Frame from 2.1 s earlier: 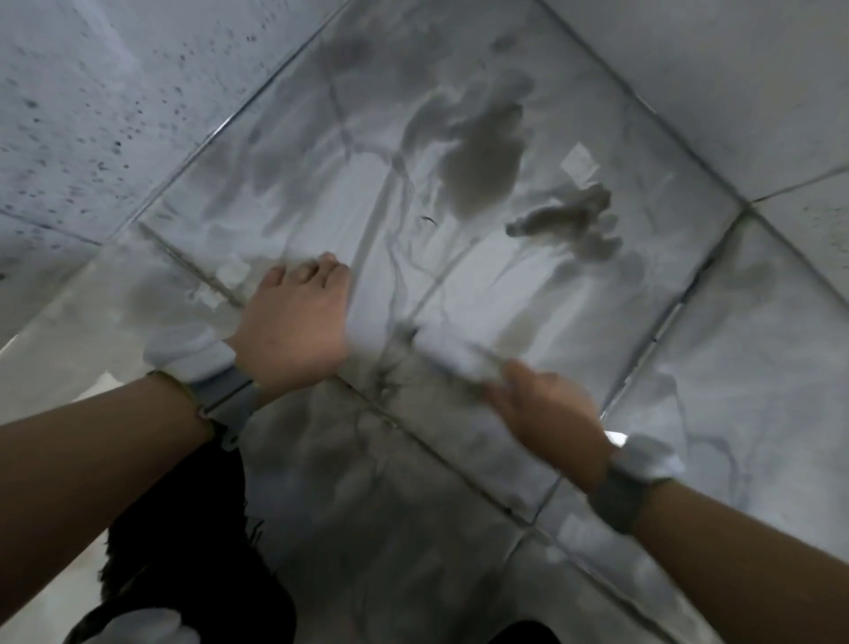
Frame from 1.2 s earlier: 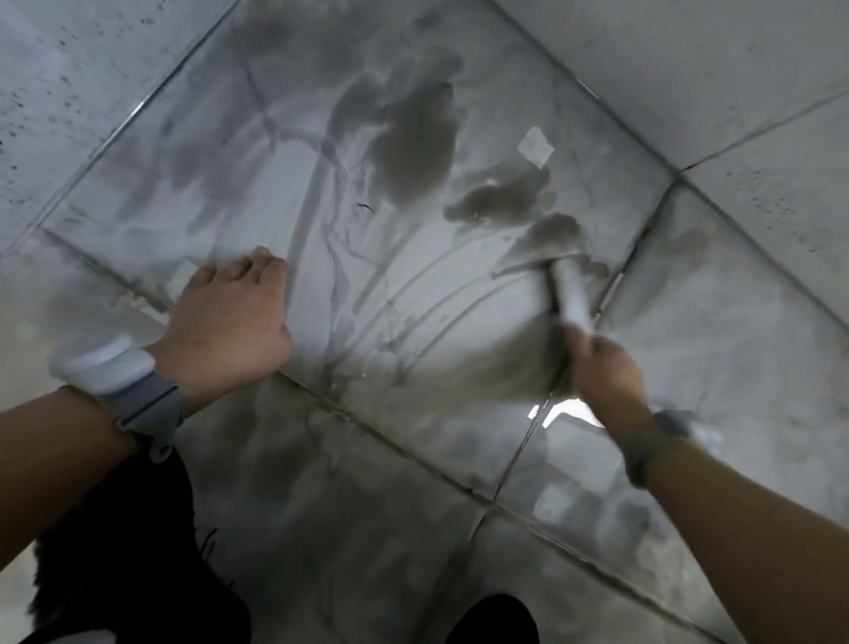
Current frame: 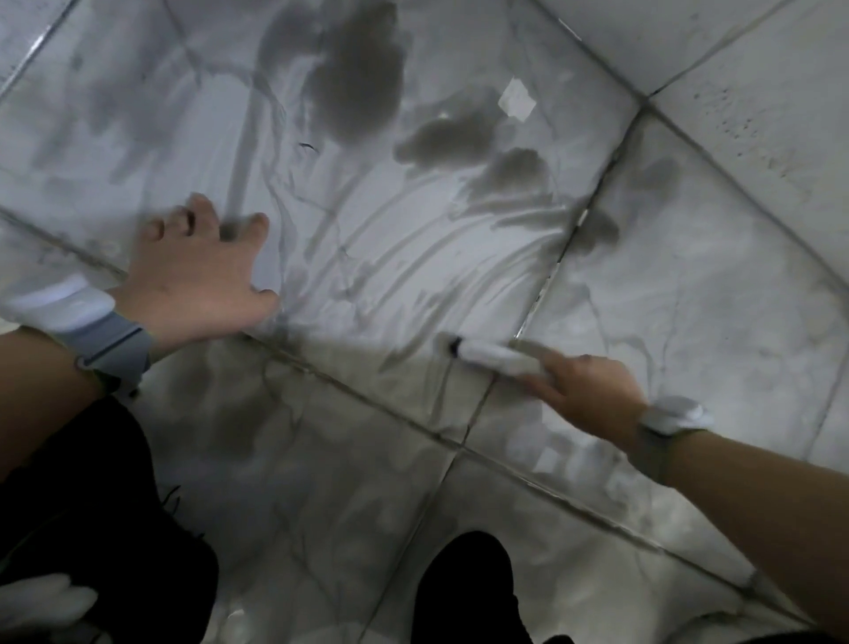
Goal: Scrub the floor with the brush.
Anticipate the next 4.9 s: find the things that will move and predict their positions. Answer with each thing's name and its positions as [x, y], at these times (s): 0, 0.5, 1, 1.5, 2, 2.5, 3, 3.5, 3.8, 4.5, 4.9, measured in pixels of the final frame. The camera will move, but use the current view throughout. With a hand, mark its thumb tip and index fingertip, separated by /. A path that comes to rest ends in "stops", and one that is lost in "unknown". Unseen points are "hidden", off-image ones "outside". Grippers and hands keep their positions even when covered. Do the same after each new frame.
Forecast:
white scrub brush: [501, 359] [539, 313] [511, 425] [525, 347] [586, 228] [272, 307] [427, 159] [50, 176] [461, 406] [496, 365] [220, 233]
left hand: [275, 290]/[260, 220] [271, 290]/[261, 215] [269, 290]/[260, 214] [279, 293]/[260, 216] [269, 291]/[260, 215] [196, 267]/[194, 211] [79, 267]/[57, 215] outside [55, 293]/[19, 220] [59, 287]/[39, 210] [52, 285]/[36, 214]
right hand: [522, 370]/[549, 371] [554, 340]/[588, 354] [536, 424]/[566, 423] [546, 357]/[561, 348] [587, 257]/[599, 290] [289, 335]/[324, 347] [420, 184]/[428, 237] [70, 216]/[110, 256] [437, 430]/[435, 465] [473, 378]/[448, 423] [213, 263]/[228, 319]

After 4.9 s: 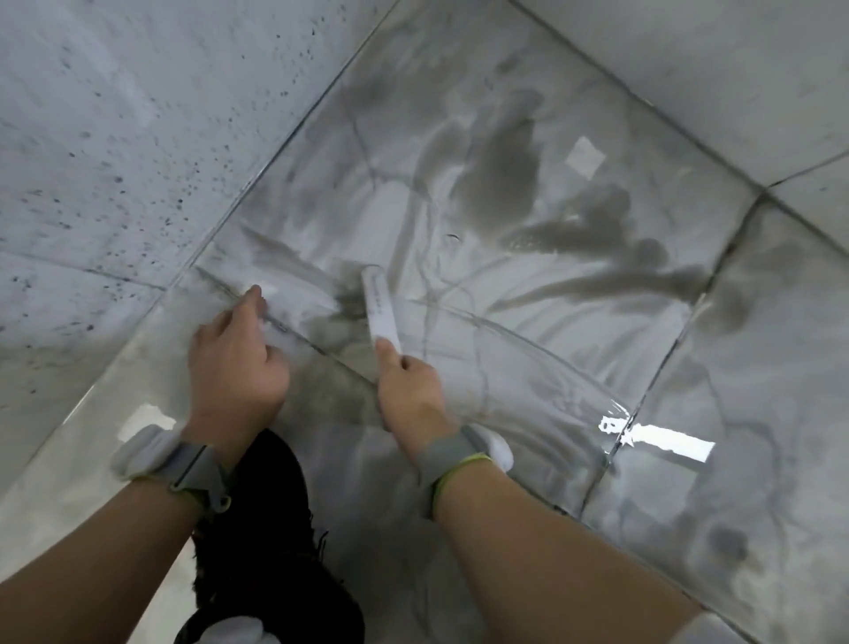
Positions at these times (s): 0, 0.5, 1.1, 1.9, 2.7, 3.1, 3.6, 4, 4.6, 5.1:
white scrub brush: [379, 311] [512, 306] [623, 338] [384, 157] [329, 186] [192, 315] [305, 212] [247, 258] [373, 157] [427, 162]
left hand: [266, 354]/[254, 296] [283, 337]/[270, 284] [263, 347]/[257, 290] [211, 364]/[213, 312] [196, 388]/[194, 335] [172, 422]/[186, 379] [171, 431]/[188, 382] [166, 444]/[178, 412] [190, 447]/[188, 404] [221, 415]/[232, 369]
right hand: [376, 337]/[374, 382] [510, 331]/[486, 365] [600, 348]/[571, 379] [399, 168]/[435, 215] [346, 195]/[394, 234] [216, 313]/[270, 319] [329, 224]/[371, 255] [284, 274]/[313, 293] [379, 184]/[408, 227] [427, 188]/[450, 240]

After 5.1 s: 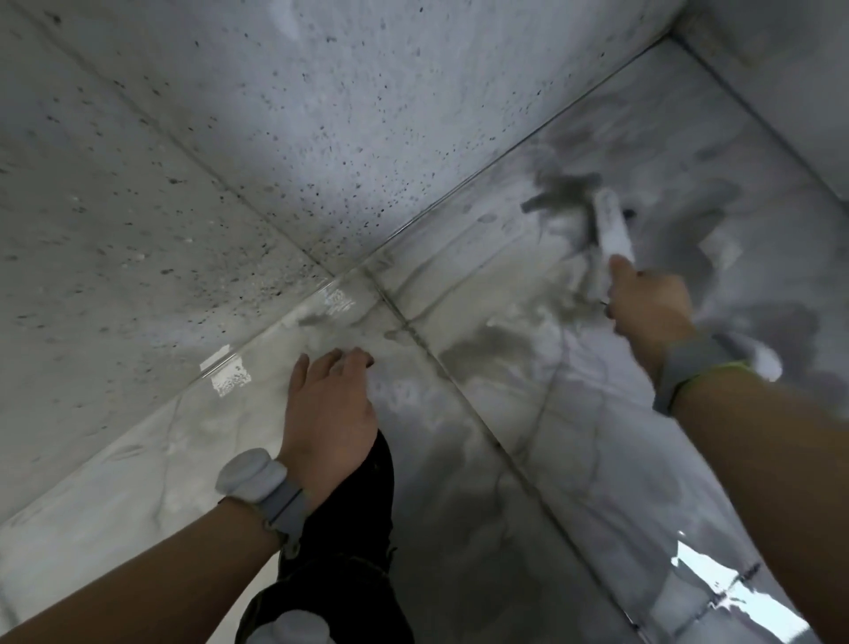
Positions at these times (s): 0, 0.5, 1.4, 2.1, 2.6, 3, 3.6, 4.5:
white scrub brush: [612, 230] [626, 272] [731, 408] [585, 571] [671, 621] outside outside [834, 407]
left hand: [349, 401]/[367, 364] [363, 398]/[376, 363] [418, 414]/[434, 367] [461, 426]/[484, 375] [491, 441]/[507, 386] [494, 439]/[511, 386] [499, 395]/[528, 357] [598, 366]/[595, 323]
right hand: [605, 254]/[606, 307] [623, 297]/[623, 350] [720, 436]/[681, 479] [643, 596]/[654, 613] outside outside outside/[809, 617] [819, 457]/[798, 447]

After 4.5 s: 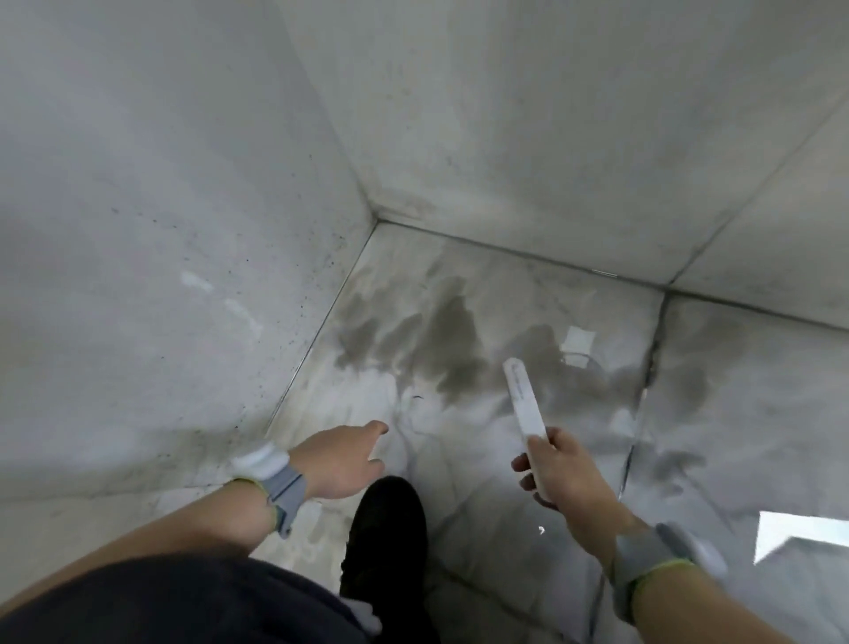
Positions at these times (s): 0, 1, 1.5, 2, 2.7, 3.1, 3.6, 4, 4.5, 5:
white scrub brush: [525, 404] [385, 270] [332, 332] [359, 273] [293, 368] [327, 311] [383, 232] [391, 236] [388, 265] [338, 341]
left hand: [381, 459]/[387, 426] [326, 462]/[334, 444] [327, 471]/[334, 447] [313, 505]/[318, 471] [290, 510]/[299, 486] [288, 501]/[297, 481] [345, 442]/[333, 416] [335, 447]/[329, 419] [330, 432]/[327, 395] [309, 460]/[315, 437]
right hand: [534, 440]/[524, 440] [394, 275]/[412, 302] [356, 354]/[344, 331] [372, 288]/[382, 277] [286, 382]/[305, 368] [321, 341]/[332, 322] [393, 244]/[402, 236] [402, 248]/[407, 233] [395, 280]/[394, 257] [358, 351]/[345, 326]

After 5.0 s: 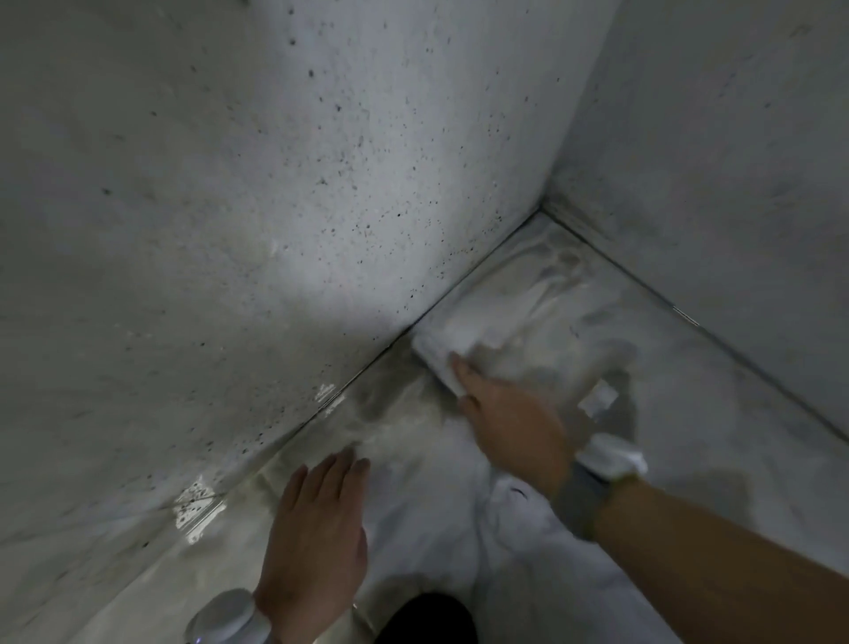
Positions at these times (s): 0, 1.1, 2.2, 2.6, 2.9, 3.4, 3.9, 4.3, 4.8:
white scrub brush: [440, 365] [513, 372] [585, 379] [471, 469] [548, 381] [394, 453] [334, 441] [264, 508] [547, 321]
left hand: [348, 532]/[357, 481] [340, 556]/[356, 519] [333, 552]/[345, 502] [344, 534]/[341, 488] [336, 553]/[350, 518] [305, 580]/[314, 541] [289, 611]/[312, 573] outside/[280, 618] [340, 602]/[363, 570]
right hand: [465, 393]/[457, 348] [539, 402]/[530, 360] [607, 415]/[612, 370] [510, 505]/[485, 453] [561, 413]/[566, 369] [431, 469]/[416, 421] [374, 455]/[349, 418] [310, 532]/[279, 486] [559, 345]/[569, 314]

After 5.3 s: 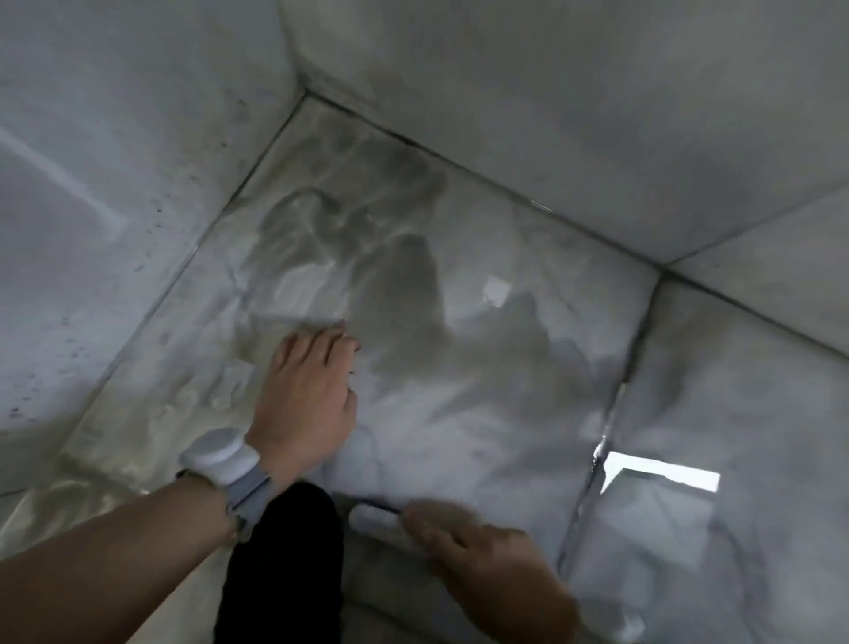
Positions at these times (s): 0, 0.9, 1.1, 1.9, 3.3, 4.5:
white scrub brush: [389, 527] [630, 376] [584, 455] [599, 520] [495, 471] [494, 399]
left hand: [340, 395]/[349, 360] [372, 389]/[367, 343] [369, 385]/[363, 337] [377, 391]/[358, 340] [362, 392]/[355, 339] [358, 376]/[353, 331]
right hand: [439, 570]/[411, 519] [660, 411]/[649, 364] [620, 497]/[611, 443] [580, 559]/[608, 508] [541, 501]/[523, 448] [490, 448]/[497, 393]

